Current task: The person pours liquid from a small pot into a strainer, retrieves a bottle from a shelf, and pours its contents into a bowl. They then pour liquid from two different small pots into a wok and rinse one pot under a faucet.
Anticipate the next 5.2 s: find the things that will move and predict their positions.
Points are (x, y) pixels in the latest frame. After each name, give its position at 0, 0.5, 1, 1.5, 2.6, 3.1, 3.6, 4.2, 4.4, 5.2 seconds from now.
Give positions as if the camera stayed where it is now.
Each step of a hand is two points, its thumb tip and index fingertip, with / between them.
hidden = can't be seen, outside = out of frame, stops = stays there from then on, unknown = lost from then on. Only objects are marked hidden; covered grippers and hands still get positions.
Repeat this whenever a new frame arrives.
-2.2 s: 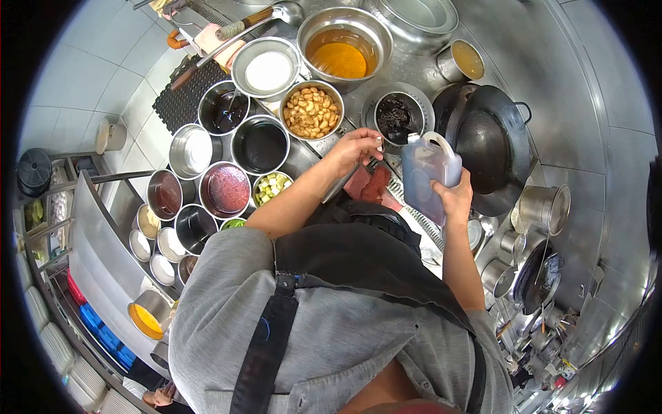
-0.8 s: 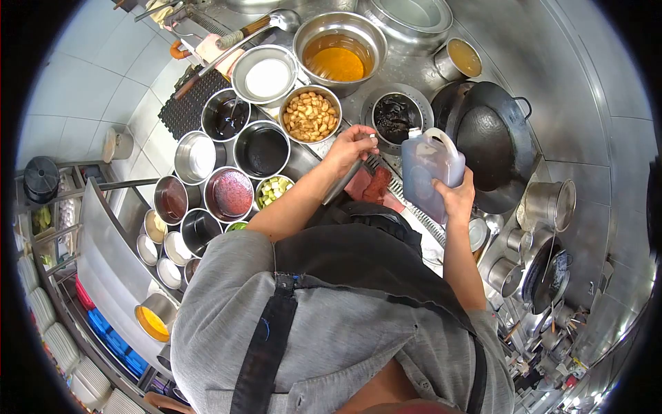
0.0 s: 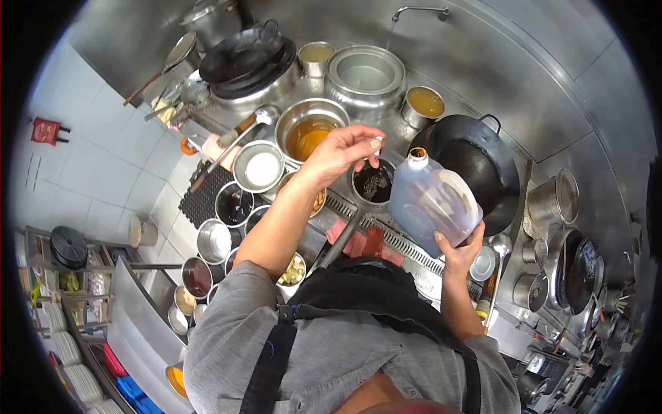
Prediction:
translucent plastic jug of dark sauce: (434, 205) (440, 211) (440, 217) (435, 218) (431, 222) (473, 254) (498, 386) outside outside outside
small white jug cap: (379, 141) (425, 162) (428, 173) (422, 177) (405, 185) (472, 208) (521, 363) outside outside outside
left hand: (376, 140)/(381, 134) (427, 165)/(428, 154) (425, 177)/(444, 168) (415, 184)/(433, 174) (408, 157)/(422, 142) (362, 83)/(359, 81) (501, 122)/(503, 116) (510, 388)/(516, 386) (513, 398)/(517, 397) outside
right hand: (438, 232)/(467, 206) (445, 243)/(477, 216) (447, 247)/(475, 218) (442, 249)/(470, 221) (441, 250)/(464, 226) (462, 282)/(492, 273) (475, 404)/(497, 403) outside outside outside

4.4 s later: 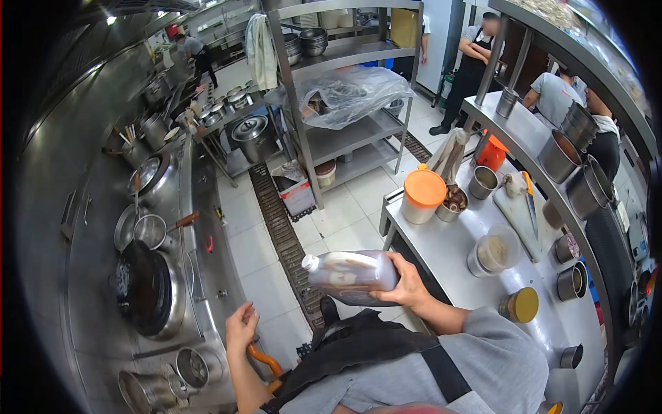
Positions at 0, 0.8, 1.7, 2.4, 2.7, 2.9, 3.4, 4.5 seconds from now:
translucent plastic jug of dark sauce: (353, 276) (337, 155) (383, 125) (367, 172) (363, 161) (359, 160) (351, 166) hidden
small white jug cap: (309, 263) (311, 142) hidden hidden hidden hidden hidden hidden
left hand: (256, 311)/(251, 300) (302, 139)/(309, 122) (374, 121)/(377, 120) (368, 167)/(365, 169) (363, 162)/(358, 162) (359, 162)/(355, 160) (351, 163)/(348, 159) (345, 234)/(351, 233)
right hand: (372, 291)/(379, 255) (346, 166)/(358, 148) (382, 134)/(398, 123) (374, 171)/(383, 173) (366, 190)/(374, 195) (361, 196)/(368, 201) (352, 215)/(356, 220) (276, 337)/(276, 341)

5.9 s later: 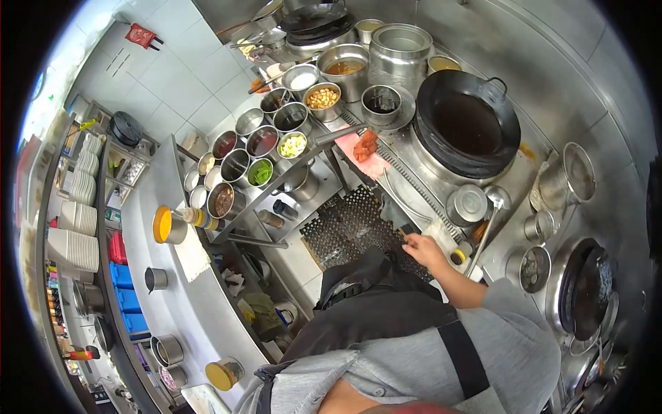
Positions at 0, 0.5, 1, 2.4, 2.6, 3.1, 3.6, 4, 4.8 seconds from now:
small steel sauce pot: (235, 166) (235, 166) (238, 171) (217, 148) (221, 133) (280, 110) (327, 94) (341, 70) (380, 54)
long-handled fine mesh strainer: (579, 172) (579, 172) (579, 172) (579, 172) (579, 172) (580, 169) (548, 144) (554, 116) (385, 103)
left hand: (304, 320)/(305, 322) (290, 255)/(287, 253) (221, 167)/(217, 168) (204, 153)/(204, 155) (208, 140)/(207, 140) (261, 109)/(259, 109) (307, 89)/(306, 90) (321, 59)/(320, 61) (364, 38)/(361, 39)
right hand: (405, 245)/(408, 237) (386, 196)/(388, 191) (421, 181)/(427, 180) (455, 133)/(462, 132) (511, 135)/(519, 133) (556, 213)/(561, 216) (531, 207)/(537, 203) (505, 193)/(511, 189) (399, 163)/(407, 153)

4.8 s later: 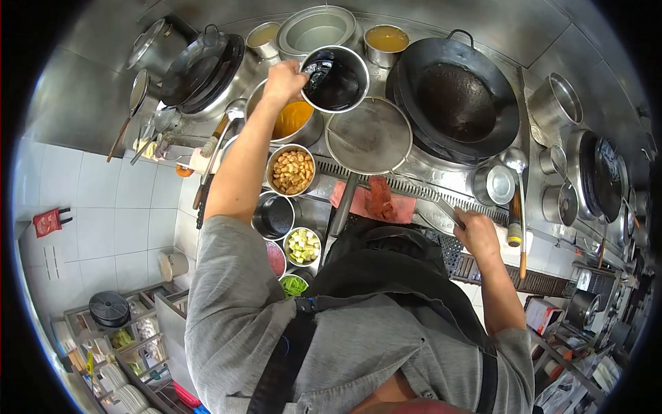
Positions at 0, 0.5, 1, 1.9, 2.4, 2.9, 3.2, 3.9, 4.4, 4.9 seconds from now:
small steel sauce pot: (334, 80) (345, 89) (348, 89) (348, 90) (349, 91) (349, 89) (350, 88) (351, 90) stops
left hand: (305, 72)/(299, 75) (323, 78)/(319, 73) (325, 76)/(323, 72) (325, 77)/(323, 73) (326, 77)/(324, 73) (327, 78)/(325, 73) (327, 77)/(327, 72) (328, 80)/(327, 74) stops

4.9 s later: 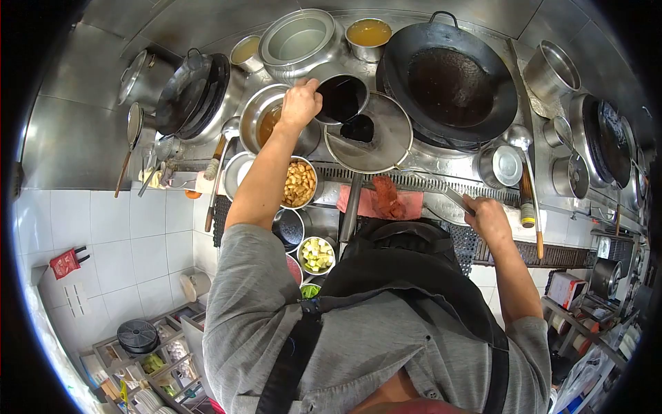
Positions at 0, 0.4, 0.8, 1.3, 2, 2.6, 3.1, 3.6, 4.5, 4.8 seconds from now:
left hand: (315, 90)/(313, 86) (316, 91)/(314, 89) (317, 94)/(317, 90) (316, 99)/(316, 94) (317, 102)/(315, 101) (315, 107)/(313, 105) stops

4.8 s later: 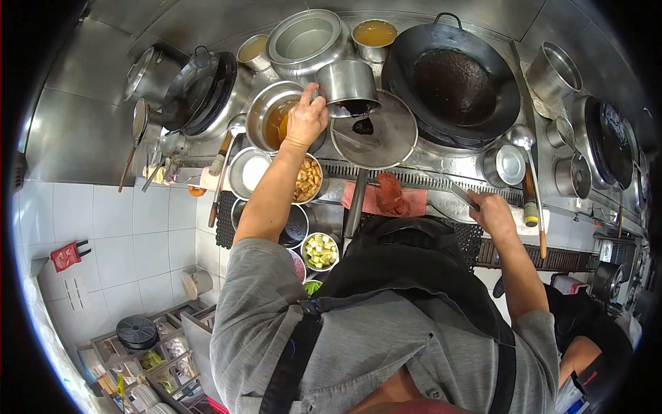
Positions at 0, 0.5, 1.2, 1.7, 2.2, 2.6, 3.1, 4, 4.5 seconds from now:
small steel sauce pot: (346, 89) (345, 91) (325, 81) (328, 85) (338, 79) (399, 21) (440, 54) (318, 51) (283, 34)
long-handled fine mesh strainer: (374, 128) (374, 129) (370, 127) (369, 126) (367, 118) (416, 59) (491, 70) (451, 81) (451, 81)
left hand: (322, 105)/(321, 104) (319, 102)/(317, 101) (298, 92)/(297, 96) (298, 93)/(297, 97) (304, 85)/(306, 86) (364, 23)/(362, 24) (415, 53)/(415, 55) (297, 57)/(295, 62) (280, 32)/(277, 33)
right hand: (473, 210)/(470, 192) (472, 211)/(470, 192) (477, 214)/(476, 193) (482, 211)/(480, 189) (487, 206)/(483, 186) (532, 173)/(532, 152) (569, 151)/(568, 137) (542, 177)/(538, 180) (526, 264)/(530, 266)

